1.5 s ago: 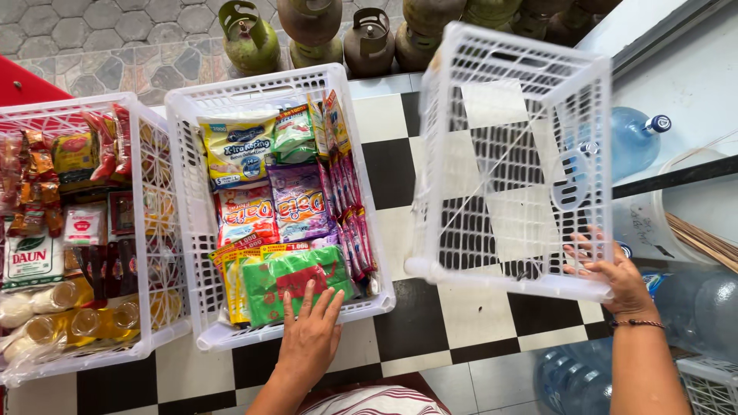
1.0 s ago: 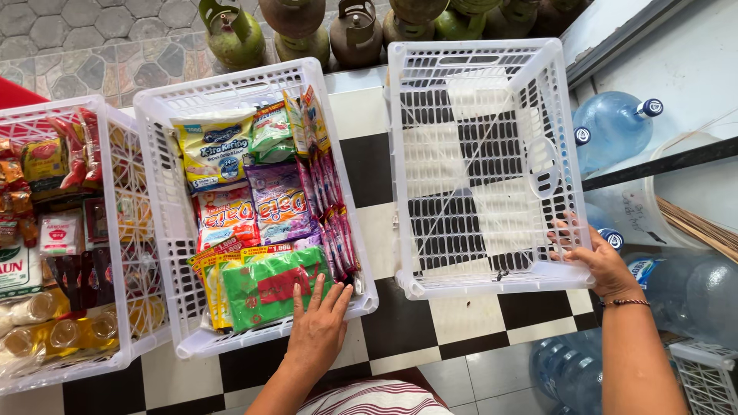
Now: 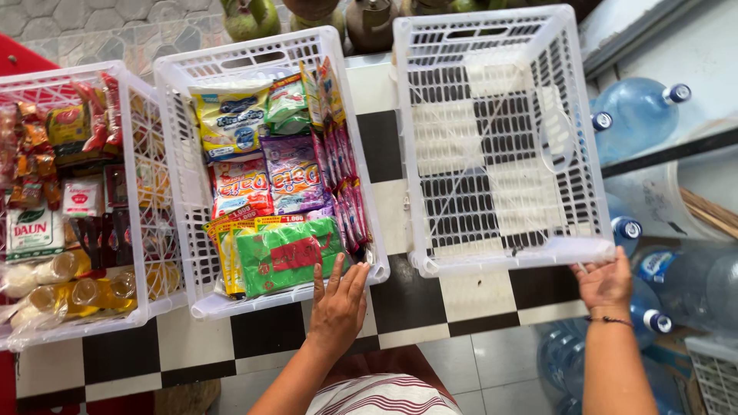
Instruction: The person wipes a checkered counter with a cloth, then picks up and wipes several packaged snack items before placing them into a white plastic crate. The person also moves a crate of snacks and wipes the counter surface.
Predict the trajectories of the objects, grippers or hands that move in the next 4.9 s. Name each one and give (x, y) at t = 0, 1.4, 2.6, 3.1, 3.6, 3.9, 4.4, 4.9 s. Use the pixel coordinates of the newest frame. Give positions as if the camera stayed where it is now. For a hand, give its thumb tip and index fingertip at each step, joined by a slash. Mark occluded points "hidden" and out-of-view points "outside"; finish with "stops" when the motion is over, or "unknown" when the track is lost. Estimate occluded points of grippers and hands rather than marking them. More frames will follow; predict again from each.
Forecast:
gray checked cloth: hidden hidden (468, 307) (463, 308) (458, 308) (455, 309) (533, 385) (518, 389)
left hand: (361, 294)/(364, 265) (379, 284)/(364, 255) (461, 327)/(470, 296) unknown
right hand: (624, 241)/(596, 229) (443, 328)/(443, 303) (469, 338)/(474, 324) (449, 299)/(449, 293) (449, 285)/(453, 277) (463, 325)/(463, 319) outside (656, 405)/(667, 403)

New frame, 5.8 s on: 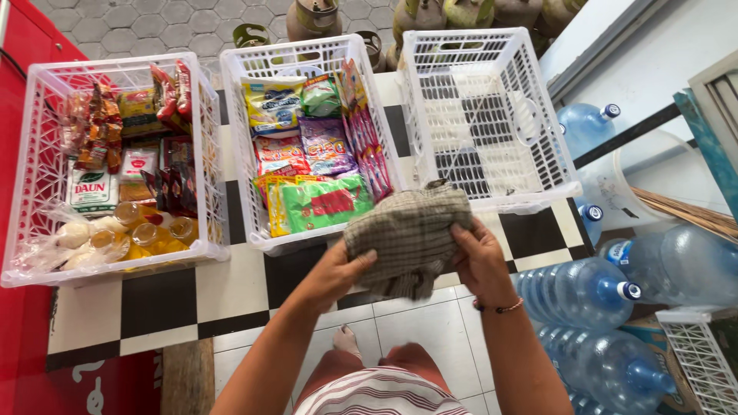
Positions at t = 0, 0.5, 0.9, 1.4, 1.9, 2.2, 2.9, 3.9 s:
gray checked cloth: (406, 236) (395, 206) (397, 165) (422, 145) (406, 153) (340, 175) (323, 211) (373, 242)
left hand: (374, 251)/(381, 232) (356, 197)/(327, 151) (363, 149)/(354, 114) (382, 147)/(381, 127) (332, 162)/(336, 149) (333, 184)/(355, 172) (287, 189)/(327, 180) (354, 236)/(365, 235)
right hand: (451, 229)/(446, 208) (449, 193)/(449, 148) (455, 157)/(451, 106) (457, 153)/(460, 97) (415, 126)/(408, 116) (324, 220)/(300, 194) (352, 219)/(360, 183) (440, 243)/(450, 212)

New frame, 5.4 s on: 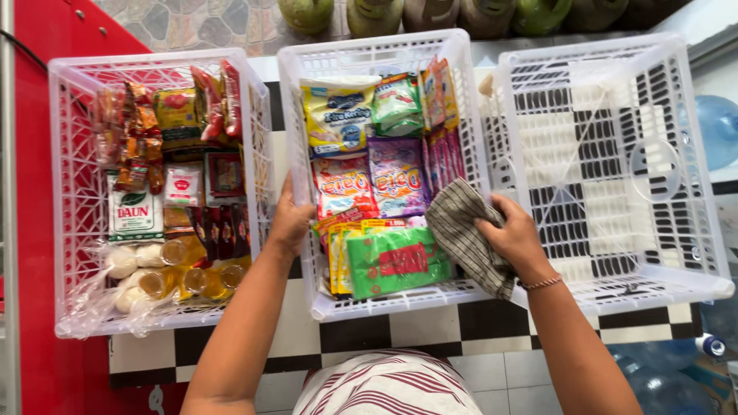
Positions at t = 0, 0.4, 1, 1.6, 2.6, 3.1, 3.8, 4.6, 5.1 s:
white crate of colorful detergent packets: (386, 179) (388, 186) (219, 218) (175, 220) hidden hidden (194, 247) (190, 232) (188, 223)
gray checked cloth: (473, 236) (479, 246) (324, 288) (266, 279) (437, 185) (428, 259) (437, 390) (360, 358) (502, 359)
green packet with red label: (400, 261) (391, 274) (258, 342) (230, 335) hidden hidden (229, 302) (212, 298) (201, 295)
left hand: (317, 208)/(300, 165) (313, 213)/(296, 164) (138, 291)/(97, 224) (104, 318)/(72, 263) unknown
right hand: (478, 220)/(486, 197) (496, 229)/(506, 202) (407, 237)/(403, 196) (332, 268)/(328, 225) (433, 218)/(427, 183) (411, 280)/(408, 249) (442, 396)/(424, 362) (336, 364)/(324, 344) (459, 338)/(464, 311)

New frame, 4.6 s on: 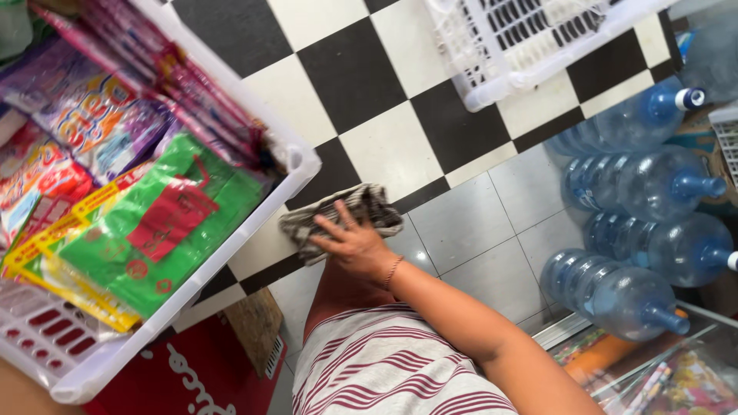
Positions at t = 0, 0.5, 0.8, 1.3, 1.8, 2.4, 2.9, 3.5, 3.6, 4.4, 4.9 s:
white crate of colorful detergent packets: (102, 173) (92, 162) (83, 135) (73, 143) (31, 110) outside (287, 18) (285, 30) (282, 31) outside outside
gray checked cloth: (340, 219) (479, 150) (529, 151) outside outside outside outside outside outside (551, 100) (501, 139)
green packet with red label: (173, 240) (157, 241) (179, 246) (210, 249) (206, 236) (353, 103) (340, 123) (339, 130) (338, 131) (328, 103) (328, 103)
right hand: (331, 253)/(310, 237) (442, 179)/(437, 150) (531, 154)/(527, 155) (461, 52)/(484, 21) (242, 97)/(210, 51) outside (411, 42)/(391, 0) (405, 55)/(392, 17) (402, 49)/(390, 9) (536, 100)/(574, 86) (506, 180)/(500, 160)

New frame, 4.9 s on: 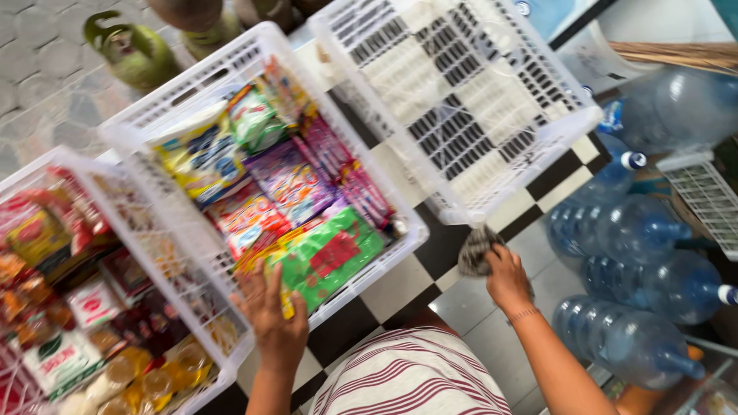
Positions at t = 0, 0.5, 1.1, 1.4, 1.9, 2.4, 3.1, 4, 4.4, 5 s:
gray checked cloth: (479, 251) (421, 270) (417, 269) (415, 269) (449, 277) (390, 329) (302, 352) (326, 353) (323, 339) (367, 287)
green packet with red label: (326, 258) (326, 258) (344, 241) (350, 243) (329, 256) (355, 247) (338, 233) (311, 275) (339, 314) (346, 299)
left hand: (297, 294)/(278, 265) (297, 277)/(281, 248) (335, 237)/(317, 217) (336, 249)/(321, 229) (327, 265)/(312, 243) (341, 276)/(363, 240) (317, 290)/(340, 260) (300, 293)/(334, 263) (311, 294)/(335, 265) (316, 300)/(333, 269)
right hand: (493, 270)/(484, 252) (443, 281)/(439, 257) (420, 289)/(421, 252) (419, 289)/(417, 253) (452, 263)/(432, 242) (408, 304)/(396, 281) (331, 321)/(314, 287) (338, 324)/(327, 288) (337, 297)/(329, 256) (370, 231)/(363, 197)

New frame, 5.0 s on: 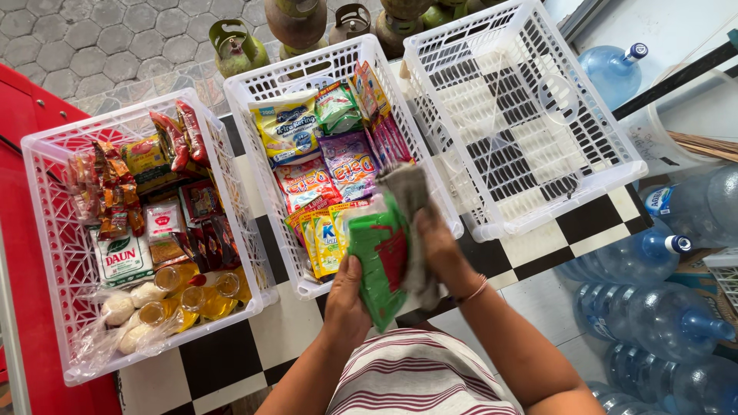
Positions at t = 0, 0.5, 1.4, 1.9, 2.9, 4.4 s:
gray checked cloth: (413, 225) (434, 266) (378, 251) (349, 304) (370, 279) hidden
green packet with red label: (381, 259) (385, 231) (351, 257) (343, 240) (281, 255) (311, 314)
left hand: (351, 260)/(372, 239) (341, 246)/(319, 214) (336, 268)/(371, 237) (296, 253)/(344, 240) (234, 259)/(277, 233) (275, 312)/(282, 277)
right hand: (411, 217)/(411, 191) (415, 261)/(420, 231) (367, 272)/(377, 226) (353, 345)/(337, 315) (377, 299)/(365, 291) (326, 307)/(317, 285)

